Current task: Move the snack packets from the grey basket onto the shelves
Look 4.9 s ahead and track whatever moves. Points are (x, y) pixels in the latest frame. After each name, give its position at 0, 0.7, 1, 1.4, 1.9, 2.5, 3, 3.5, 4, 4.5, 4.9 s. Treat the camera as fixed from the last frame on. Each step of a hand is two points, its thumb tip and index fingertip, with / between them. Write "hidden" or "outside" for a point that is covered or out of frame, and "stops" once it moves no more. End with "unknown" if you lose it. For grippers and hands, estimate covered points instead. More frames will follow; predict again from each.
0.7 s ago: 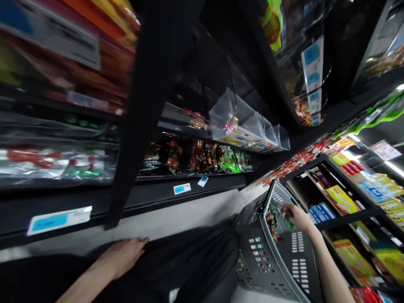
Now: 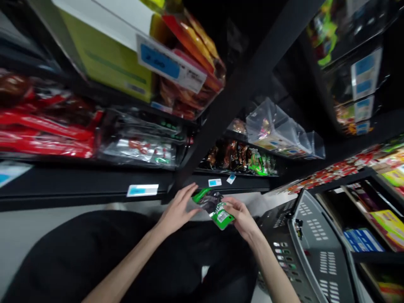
green and silver snack packet: (213, 207) (205, 198) (209, 197) (208, 197) (208, 197) (205, 197) (203, 194) (204, 192) (205, 194) (205, 194) (201, 196)
left hand: (199, 206)/(200, 189) (202, 215)/(195, 218) (201, 208)/(197, 206) (200, 207)/(197, 203) (200, 207)/(197, 204) (199, 213)/(194, 209) (198, 208)/(193, 203) (199, 208)/(195, 202) (199, 208)/(195, 203) (200, 206)/(196, 204) (198, 200)/(193, 204)
right hand: (224, 205)/(223, 201) (210, 196)/(203, 201) (217, 194)/(207, 200) (215, 195)/(205, 198) (215, 194)/(206, 199) (207, 198)/(203, 198) (199, 208)/(200, 199) (199, 208)/(200, 199) (199, 208)/(200, 198) (197, 210)/(199, 199) (194, 212)/(196, 201)

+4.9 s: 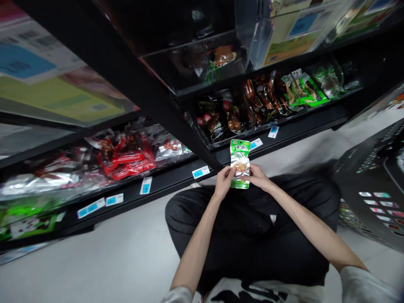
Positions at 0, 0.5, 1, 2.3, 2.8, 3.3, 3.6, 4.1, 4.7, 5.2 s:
green and silver snack packet: (240, 163) (239, 164) (235, 168) (234, 170) (235, 170) (235, 170) (237, 168) (239, 168) stops
left hand: (237, 168)/(237, 172) (238, 170)/(239, 164) (229, 168)/(234, 160) (236, 172)/(230, 156) (236, 172)/(231, 155) (236, 171)/(231, 156) (233, 168)/(238, 160) (236, 169)/(233, 157) stops
right hand: (239, 178)/(238, 168) (239, 177)/(237, 169) (240, 174)/(236, 169) (239, 176)/(237, 174) (239, 176)/(237, 174) (239, 175)/(237, 174) (239, 174)/(239, 172) (243, 166)/(241, 170) (247, 161)/(244, 167) (247, 161)/(244, 167)

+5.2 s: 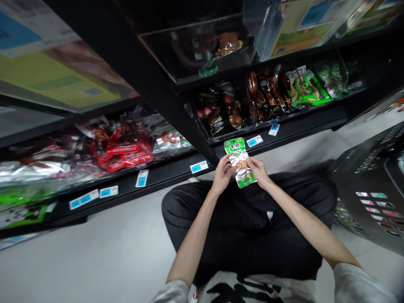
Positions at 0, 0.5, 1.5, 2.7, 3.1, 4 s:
green and silver snack packet: (240, 162) (240, 162) (233, 169) (237, 161) (347, 100) (335, 84)
right hand: (247, 158)/(243, 164) (247, 158)/(244, 163) (240, 167)/(238, 164) (247, 173)/(242, 167) (350, 112)/(355, 109) (323, 120)/(330, 120)

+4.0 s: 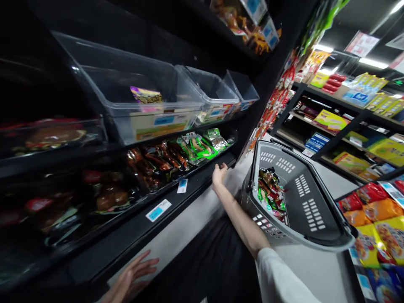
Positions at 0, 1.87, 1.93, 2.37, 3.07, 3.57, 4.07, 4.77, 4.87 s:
green and silver snack packet: hidden hidden hidden hidden (272, 166) (244, 155) (134, 282) (98, 290) (95, 293)
green and silver snack packet: hidden hidden hidden hidden (277, 162) (270, 148) (147, 259) (125, 259) (125, 258)
right hand: (217, 166)/(222, 164) (257, 193)/(258, 193) (257, 194)/(258, 193) unknown

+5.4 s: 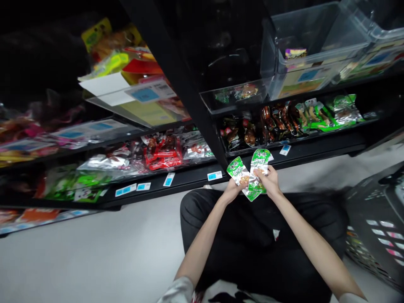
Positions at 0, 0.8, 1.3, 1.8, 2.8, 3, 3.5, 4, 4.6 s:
green and silver snack packet: (258, 171) (294, 155) (295, 162) (297, 159) (250, 176) (252, 179) (255, 178) (258, 173) (258, 175)
left hand: (248, 184)/(247, 174) (249, 183)/(248, 175) (247, 179)/(246, 174) (246, 180)/(243, 175) (241, 175)/(244, 172) (246, 179)/(245, 174) (246, 178)/(242, 169) stops
right hand: (254, 170)/(260, 169) (293, 159)/(292, 159) (294, 162)/(291, 165) (291, 167)/(288, 163) (249, 179)/(254, 180) (250, 177)/(255, 176) (253, 171)/(253, 174) (257, 169)/(259, 166) (257, 170)/(259, 168)

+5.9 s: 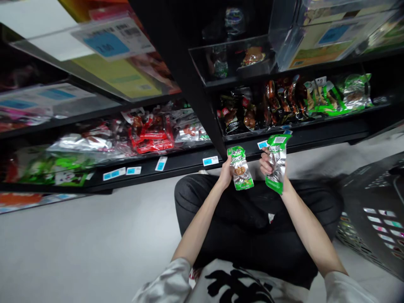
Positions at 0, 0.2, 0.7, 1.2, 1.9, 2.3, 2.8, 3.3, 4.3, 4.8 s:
green and silver snack packet: (276, 162) (275, 165) (267, 163) (252, 166) (251, 172) (252, 172) (253, 162) stops
right hand: (278, 153)/(261, 150) (272, 153)/(263, 148) (267, 160)/(263, 150) (253, 166)/(252, 155) (245, 164)/(247, 160) (247, 163)/(246, 163) (249, 161)/(253, 159) (249, 161)/(255, 158) (252, 159)/(254, 158) (248, 161)/(250, 160)

